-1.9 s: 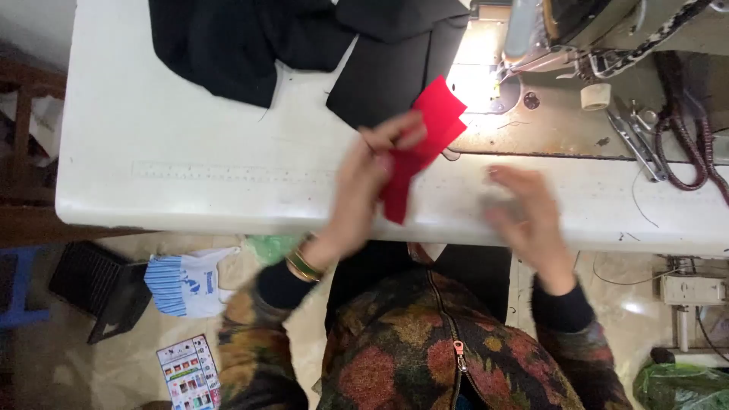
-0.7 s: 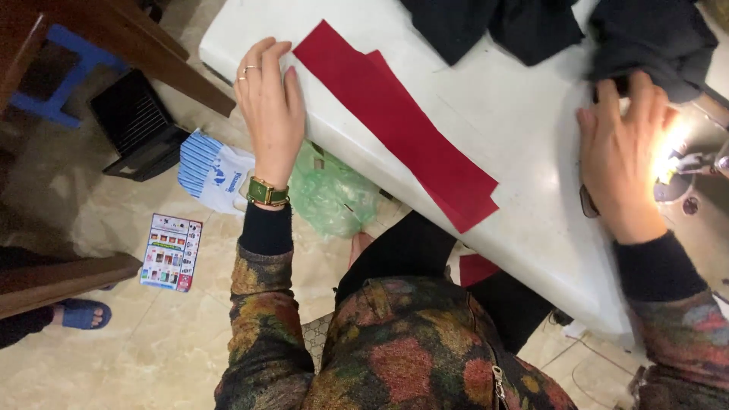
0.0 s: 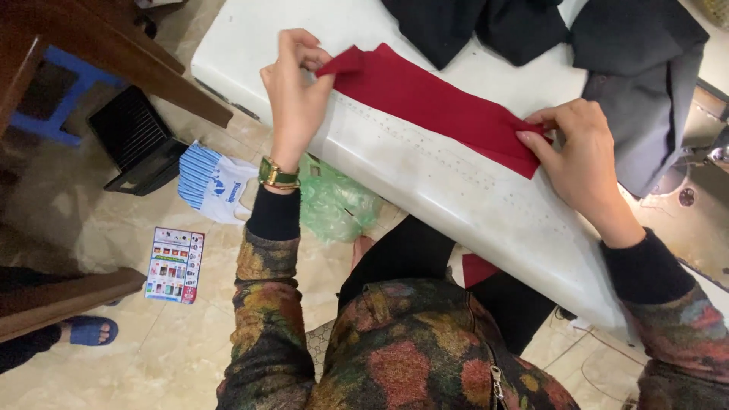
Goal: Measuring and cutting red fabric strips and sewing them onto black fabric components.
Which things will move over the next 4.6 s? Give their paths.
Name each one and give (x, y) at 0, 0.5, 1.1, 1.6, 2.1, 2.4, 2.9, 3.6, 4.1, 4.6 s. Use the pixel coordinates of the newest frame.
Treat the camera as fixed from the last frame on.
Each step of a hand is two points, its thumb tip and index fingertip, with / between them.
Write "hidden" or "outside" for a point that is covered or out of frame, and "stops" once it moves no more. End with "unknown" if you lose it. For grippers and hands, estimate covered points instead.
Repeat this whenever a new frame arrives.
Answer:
red fabric strip: (424, 105) (406, 98) (365, 145) (361, 144) (357, 142) (356, 141) (357, 141) (358, 143) (420, 171) (619, 261)
left hand: (326, 75)/(316, 50) (294, 54)/(296, 60) (266, 85)/(248, 65) (259, 79)/(274, 71) (267, 77)/(275, 70) (269, 77)/(275, 71) (270, 77)/(277, 72) (279, 76)/(278, 72) (412, 154)/(412, 142) (609, 235)/(599, 233)
right hand: (522, 132)/(529, 123) (534, 135)/(557, 121) (458, 212)/(452, 188) (460, 223)/(446, 192) (457, 217)/(453, 192) (463, 213)/(462, 189) (463, 213)/(463, 191) (464, 209)/(469, 197) (481, 220)/(486, 199) (637, 287)/(621, 253)

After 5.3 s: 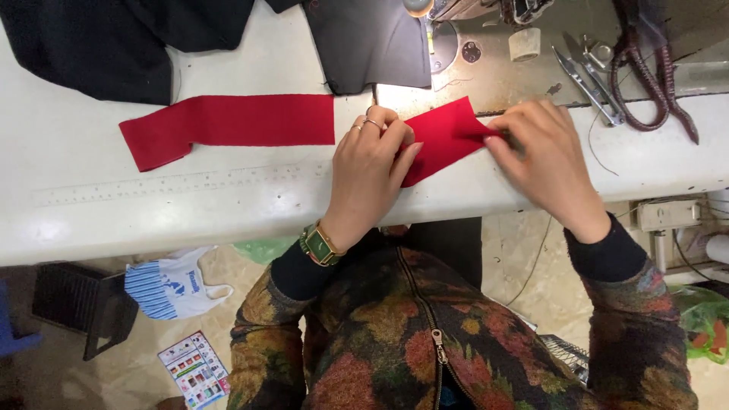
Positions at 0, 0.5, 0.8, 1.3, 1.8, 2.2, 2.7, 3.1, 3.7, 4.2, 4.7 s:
red fabric strip: (442, 137) (443, 133) (438, 133) (439, 125) (415, 135) (398, 138) (405, 167) (405, 167) (405, 167) (403, 170) (397, 170)
black garment: (362, 36) (362, 36) (362, 36) (362, 36) (362, 36) (362, 36) (366, 45) (365, 78) (363, 88) (355, 94) (352, 92)
left hand: (416, 141)/(402, 147) (413, 158)/(398, 150) (417, 159)/(392, 139) (404, 152)/(391, 151) (369, 149)/(367, 136) (358, 152)/(351, 131) (341, 126)/(347, 89) (316, 154)/(337, 129) (298, 146)/(318, 126) (350, 188)/(314, 133) (336, 164)/(314, 130)
right hand: (489, 139)/(491, 131) (509, 115)/(496, 127) (485, 109)/(496, 117) (487, 110)/(493, 118) (462, 119)/(473, 126) (447, 123)/(436, 95) (436, 125)/(425, 99) (480, 118)/(451, 104) (477, 120)/(460, 109) (454, 134)/(438, 120) (438, 152)/(433, 123)

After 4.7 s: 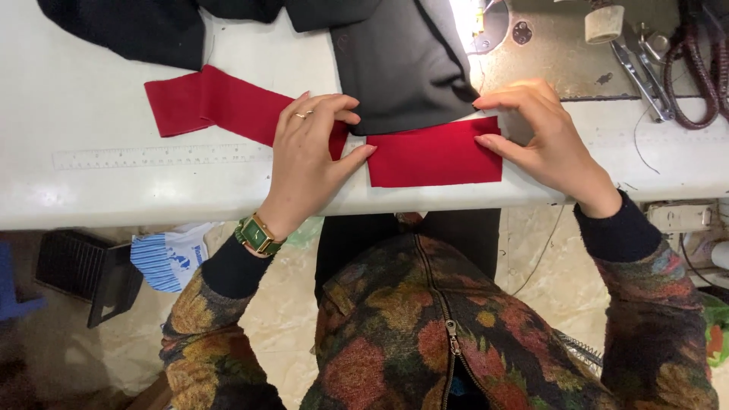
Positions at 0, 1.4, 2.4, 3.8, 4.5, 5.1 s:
red fabric strip: (434, 155) (434, 160) (449, 159) (502, 130) (526, 136) (499, 144)
black garment: (396, 68) (398, 65) (367, 50) (347, 34) stops
left hand: (372, 144)/(354, 107) (373, 142)/(356, 107) (361, 113)/(345, 85) (506, 158)/(508, 149) (468, 176)/(475, 147) (460, 216)/(455, 185)
right hand: (479, 138)/(478, 107) (518, 100)/(510, 98) (495, 131)/(503, 124) outside (561, 165)/(562, 151) (464, 198)/(467, 170)

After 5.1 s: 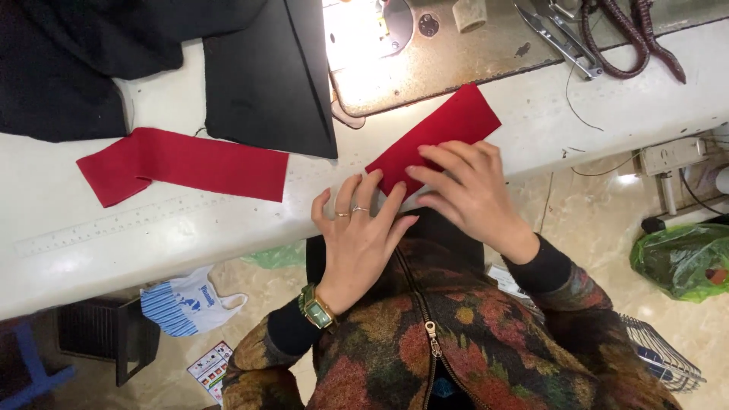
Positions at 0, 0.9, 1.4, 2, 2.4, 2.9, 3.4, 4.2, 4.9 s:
red fabric strip: (433, 139) (441, 131) (425, 126) (420, 126) stops
large tailor's scissors: (621, 25) (626, 21) (673, 108) outside (610, 225) (557, 212) (539, 201) stops
left hand: (413, 217)/(400, 188) (473, 184)/(461, 152) (461, 185)/(451, 143) (451, 170)/(444, 131) (458, 183)/(450, 119) stops
right hand: (414, 198)/(409, 171) (644, 41)/(656, 5) unknown

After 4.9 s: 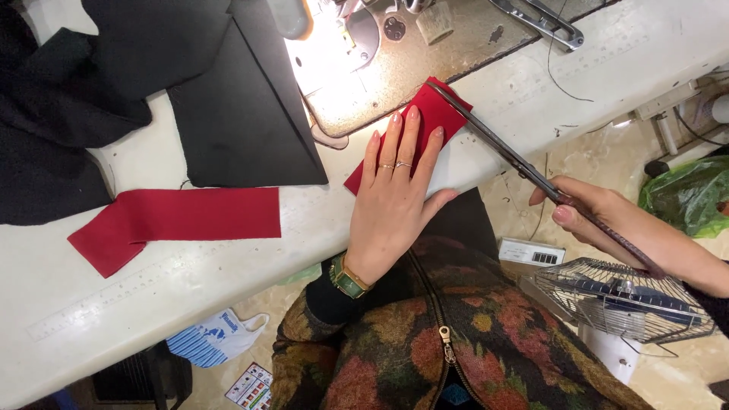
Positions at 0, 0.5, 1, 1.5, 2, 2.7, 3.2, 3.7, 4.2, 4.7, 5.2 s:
red fabric strip: (407, 139) (408, 138) (405, 146) (396, 165) (386, 149) stops
large tailor's scissors: (547, 187) (543, 185) (555, 178) (573, 177) (587, 200) (598, 194) (584, 185) (586, 153) (587, 151) (589, 161) (599, 164)
small red fabric scrap: hidden hidden (459, 61) (475, 80) stops
left hand: (458, 188)/(438, 129) (457, 188)/(439, 129) (454, 196)/(439, 134) (412, 216)/(382, 180) (391, 193)/(377, 150) (444, 202)/(427, 162) (442, 203)/(428, 164) (441, 204)/(427, 166) stops
right hand: (551, 207)/(531, 207) (543, 206)/(533, 212) (569, 197)/(536, 211) (615, 199)/(551, 207) (642, 218)/(553, 206) (670, 186)/(557, 193) (650, 193)/(552, 184) (607, 169)/(565, 160) (617, 172)/(572, 143) (614, 179)/(553, 160) (665, 182)/(563, 162)

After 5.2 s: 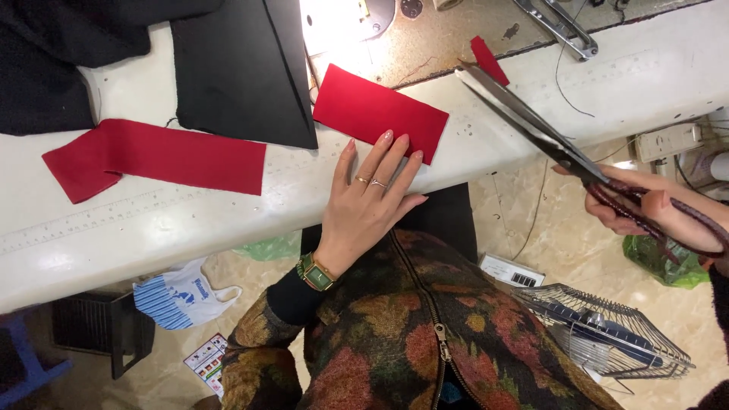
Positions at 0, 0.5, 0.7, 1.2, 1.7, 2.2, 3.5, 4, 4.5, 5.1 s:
red fabric strip: (380, 113) (377, 114) (375, 116) (352, 77) stops
red fabric strip: (157, 153) (157, 153) (157, 153) (158, 151) (338, 193) (384, 162) (396, 200) (354, 153) (367, 154) (393, 150)
black garment: (237, 66) (237, 66) (237, 66) (237, 66) (237, 66) (228, 87) (154, 82) stops
large tailor's scissors: (587, 171) (512, 76) (491, 39) (494, 22) (495, 39) stops
left hand: (428, 191)/(420, 151) (425, 163)/(417, 142) (409, 156)/(395, 135) (198, 155)/(162, 157) (310, 201)/(307, 197) (291, 104)/(290, 49) (388, 199)/(399, 156) (269, 156)/(257, 144) (333, 159)/(332, 106) (346, 152)/(334, 131)
right hand: (646, 197)/(554, 170) (532, 124)/(530, 58) (496, 87)/(511, 19) (491, 45)/outside (390, 190)/(362, 128) (386, 195)/(380, 192) (409, 211)/(404, 215) (434, 132)/(423, 94) (470, 93)/(462, 76) (445, 138)/(454, 128)

